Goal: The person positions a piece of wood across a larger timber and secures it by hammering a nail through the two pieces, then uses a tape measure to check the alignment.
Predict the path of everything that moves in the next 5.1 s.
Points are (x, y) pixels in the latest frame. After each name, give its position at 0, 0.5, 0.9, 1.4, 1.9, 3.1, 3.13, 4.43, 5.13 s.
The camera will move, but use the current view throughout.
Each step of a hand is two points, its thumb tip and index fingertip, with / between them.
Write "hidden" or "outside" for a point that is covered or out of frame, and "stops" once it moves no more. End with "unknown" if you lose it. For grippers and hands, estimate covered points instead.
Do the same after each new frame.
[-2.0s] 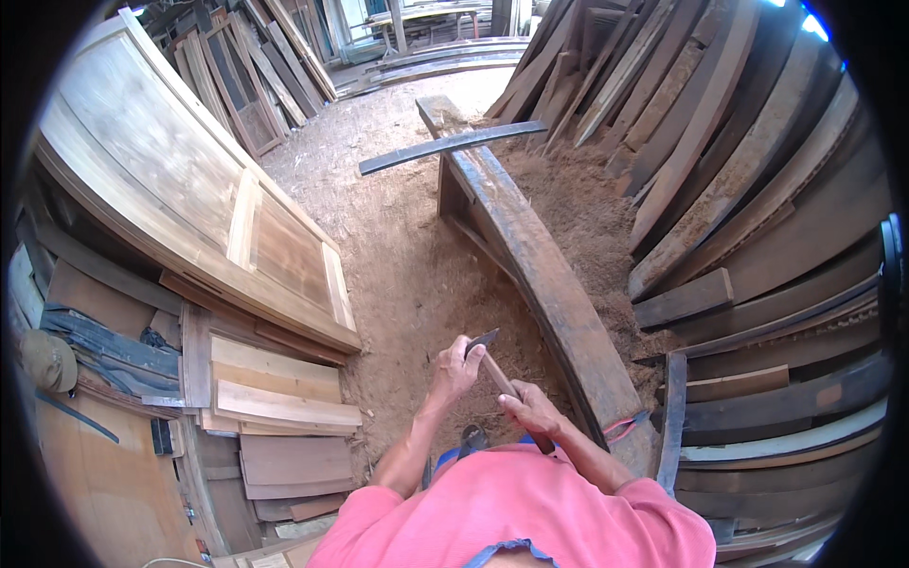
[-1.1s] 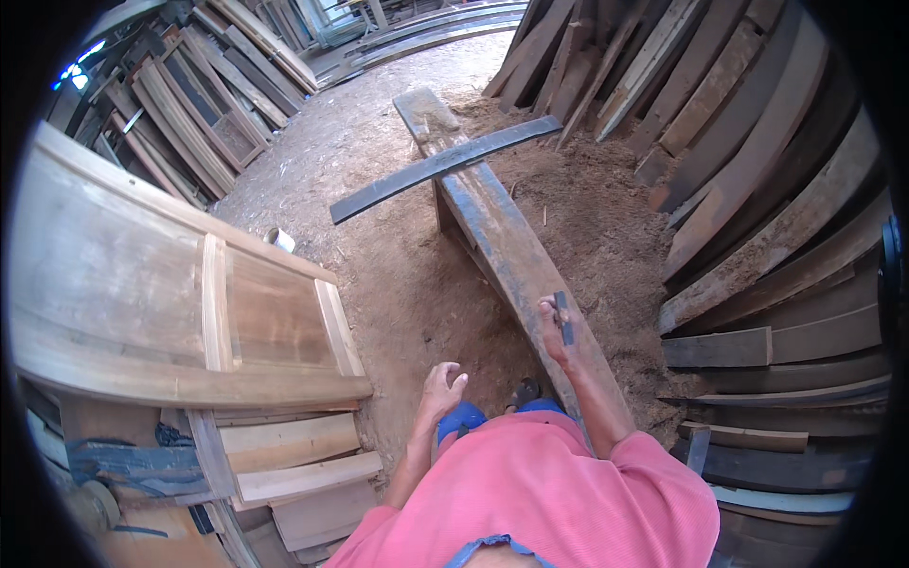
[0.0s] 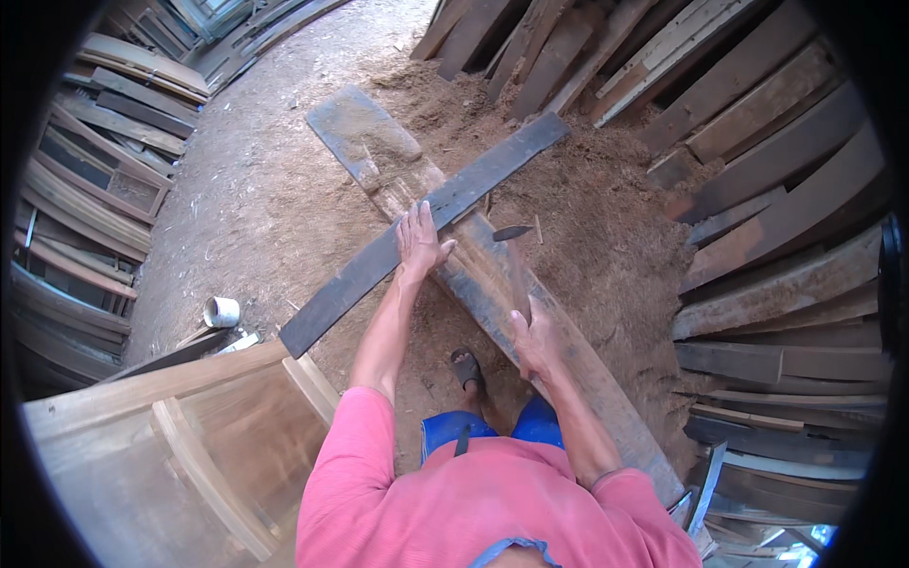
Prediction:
wooden-handled hammer: (517, 277) (503, 282) (504, 257) (490, 201) (487, 199) (520, 212) (519, 216) (480, 187) (504, 244)
left hand: (451, 243)/(422, 201) (458, 225)/(435, 183) (459, 224)/(437, 183) (456, 227)/(432, 188) (459, 229)/(437, 191) (456, 228)/(433, 189) (457, 228)/(434, 190) (455, 233)/(433, 195) (384, 199)/(361, 189)
right hand: (515, 314)/(522, 299) (501, 304)/(500, 299) (504, 282)/(506, 269) (495, 240)/(509, 205) (485, 230)/(495, 196) (493, 232)/(501, 226) (490, 230)/(500, 226) (494, 223)/(506, 221) (510, 278)/(517, 273)

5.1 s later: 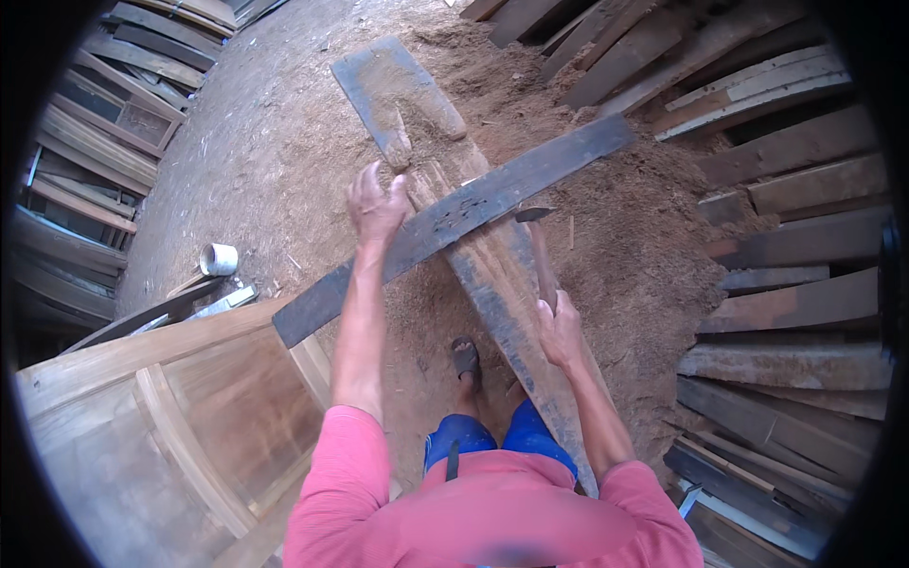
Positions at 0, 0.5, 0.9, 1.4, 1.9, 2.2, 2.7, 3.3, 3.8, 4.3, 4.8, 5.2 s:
wooden-handled hammer: (543, 260) (480, 230) (480, 244) (474, 215) (489, 175) (468, 217) (505, 204) (482, 242) (479, 267) (470, 257) (489, 237) (497, 249)
dark wooden plank: (456, 216) (446, 222) (442, 227) stops
left hand: (412, 182)/(386, 164) (390, 218)/(385, 231) (391, 220)/(385, 233) (387, 215)/(381, 228) (388, 220)/(383, 235) (385, 216)/(381, 230) (389, 220)/(384, 234) stops
right hand: (541, 301)/(550, 295) (505, 282)/(512, 244) (508, 279)/(511, 242) (513, 266)/(514, 225) (504, 259)/(512, 209) (507, 268)/(511, 231) (506, 276)/(513, 240) (511, 282)/(518, 268) (505, 271)/(525, 257) (503, 270)/(524, 262) (489, 283)/(500, 255) (489, 285)/(502, 275)

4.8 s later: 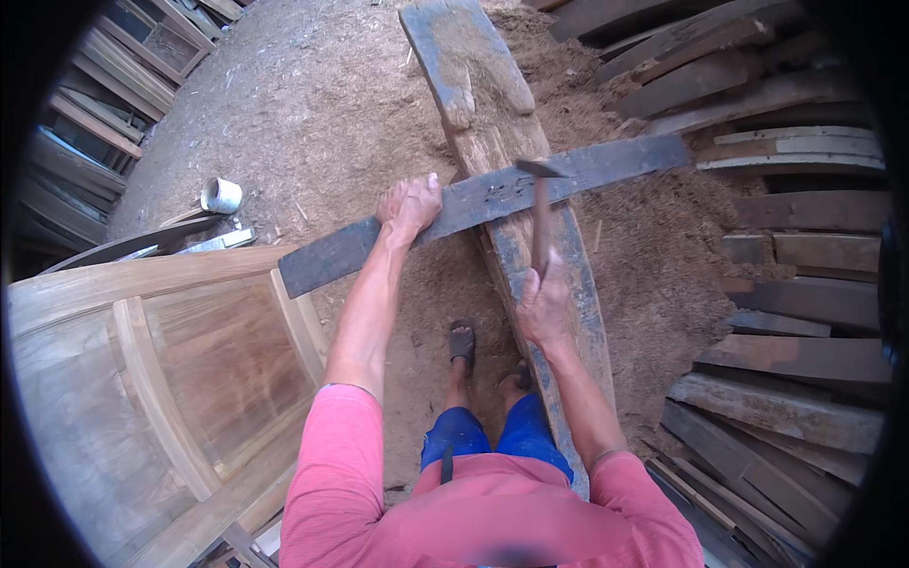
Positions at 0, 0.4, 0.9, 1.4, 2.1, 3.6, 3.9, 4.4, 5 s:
wooden-handled hammer: (541, 222) (549, 235) (506, 224) (521, 190) (532, 237) (571, 344) (574, 338) (569, 387) (564, 498)
dark wooden plank: (480, 199) (482, 202) (482, 207) (474, 200) (491, 205) (510, 186) (494, 187) stops
left hand: (431, 179)/(419, 194) (434, 180)/(423, 196) (432, 184)/(420, 198) (429, 188)/(419, 200) (432, 185)/(421, 197) (420, 244)/(395, 191) (402, 241)/(389, 182) (404, 261)/(392, 209) (439, 409)/(435, 390)
right hand: (532, 269)/(547, 243) (535, 271)/(547, 263) (521, 269)/(535, 264) (528, 265)/(541, 255) (544, 284)/(555, 284) (553, 382)/(553, 391) (556, 386)/(564, 381) (555, 430)/(562, 428) (538, 505)/(528, 506)

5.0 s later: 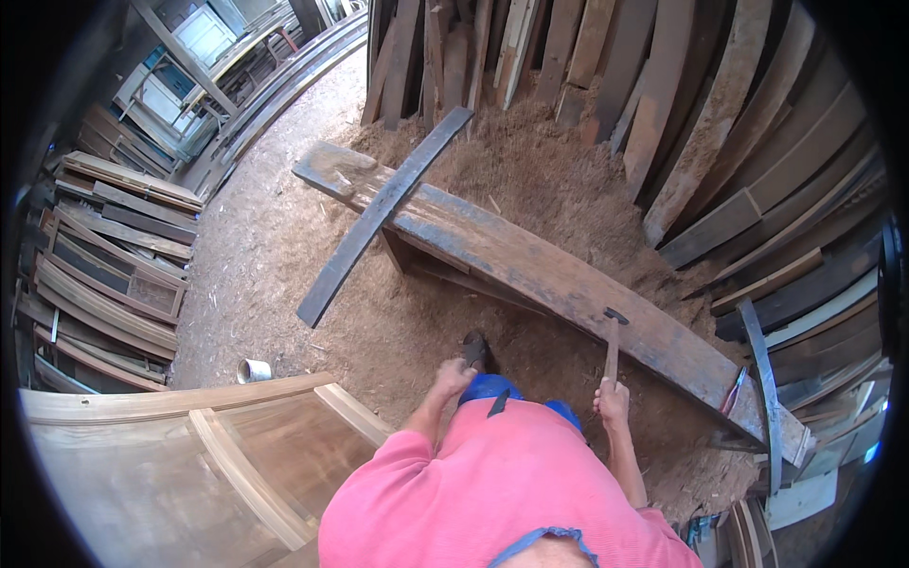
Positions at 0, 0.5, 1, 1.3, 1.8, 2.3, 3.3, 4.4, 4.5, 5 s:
wooden-handled hammer: (612, 349) (581, 292) (471, 200) (458, 195) (461, 200) (429, 166) (499, 287) (686, 494) (696, 498) (768, 488)
dark wooden plank: (378, 212) (380, 204) (389, 215) (378, 214) (376, 214) (376, 211) (377, 206) (485, 191) stops
left hand: (463, 370)/(455, 363) (313, 296)/(297, 298) (324, 294)/(325, 309) (319, 295)/(321, 312) (321, 296)/(322, 313) (319, 294)/(322, 313) (357, 285)/(345, 277) (626, 419)/(626, 402) (655, 413)/(654, 393) (721, 385)/(709, 374)
right hand: (599, 375)/(594, 385) (569, 319)/(561, 324) (454, 200)/(445, 207) (445, 200)/(438, 207) (438, 200)/(431, 207) (419, 206)/(428, 214) (489, 310)/(482, 327) (666, 497)/(655, 498) (675, 503)/(665, 504) (754, 500)/(741, 501)

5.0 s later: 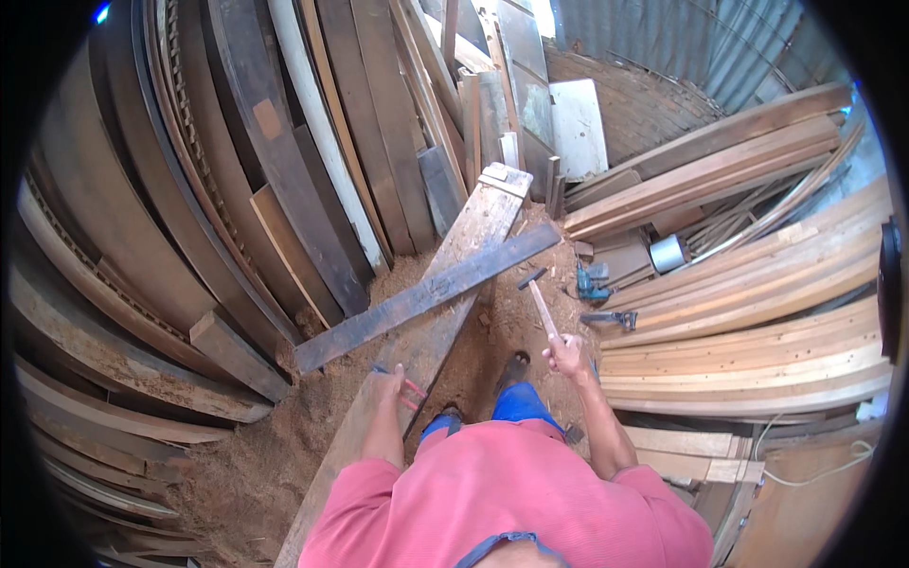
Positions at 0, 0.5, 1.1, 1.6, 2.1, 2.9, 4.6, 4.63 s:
wooden-handled hammer: (543, 308) (500, 222) (507, 216) stops
dark wooden plank: (429, 294) (429, 294) (429, 294) (429, 294) (437, 300) (461, 317) (397, 369) (398, 369)
red-handled pliers: (399, 385) (406, 403) (497, 293) (502, 198) stops
left hand: (403, 370)/(392, 380) (401, 384)/(392, 388) (485, 287)/(476, 293) (493, 301)/(480, 307) (491, 322)/(477, 329) (453, 369)/(438, 375) (417, 317)/(392, 317) (416, 319)/(391, 319)
right hand: (554, 335)/(550, 353) (514, 227)/(518, 241) (505, 243)/(503, 240) (507, 206)/(512, 208) (516, 270)/(514, 255) (494, 320)/(505, 325) (570, 371)/(581, 370) (569, 370)/(581, 368)

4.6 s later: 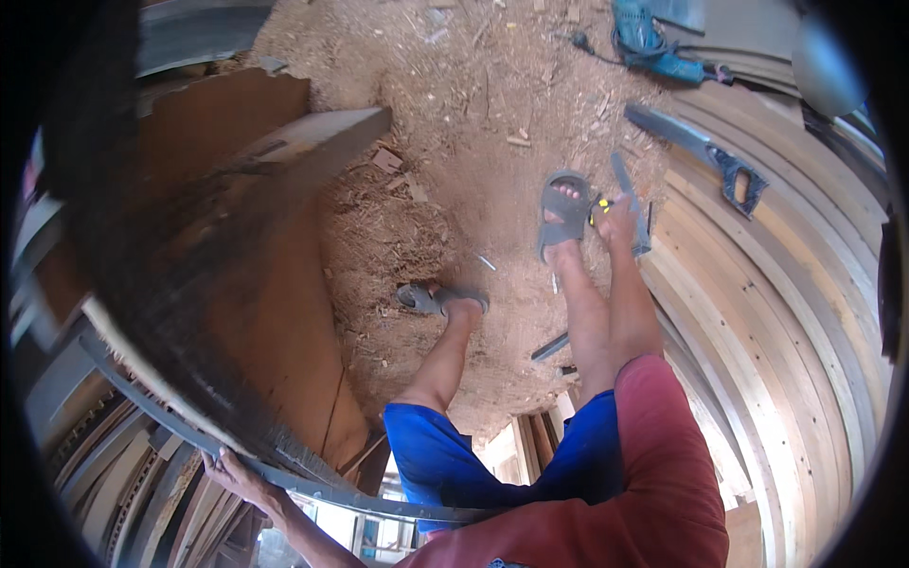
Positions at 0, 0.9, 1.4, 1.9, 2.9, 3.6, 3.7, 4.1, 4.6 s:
dark wooden plank: (263, 471) (246, 447) (229, 468) stops
yellow and black tape measure: (601, 210) (554, 501) outside outside outside (524, 554) (515, 559) (532, 530) (533, 540)
left hand: (220, 450)/(206, 444) (244, 389)/(216, 396) (393, 436)/(399, 426) (376, 414)/(388, 409) (406, 426)/(419, 424) (402, 425)/(415, 423) (403, 426)/(415, 425) (411, 431)/(423, 431) (423, 418)/(434, 419)
right hand: (595, 208)/(619, 200) (552, 389)/(561, 364) (475, 499)/(475, 470) (498, 468)/(505, 439) (508, 464)/(531, 429) (528, 438)/(546, 405) (518, 445)/(537, 411) (528, 412)/(545, 385) (538, 421)/(539, 394)

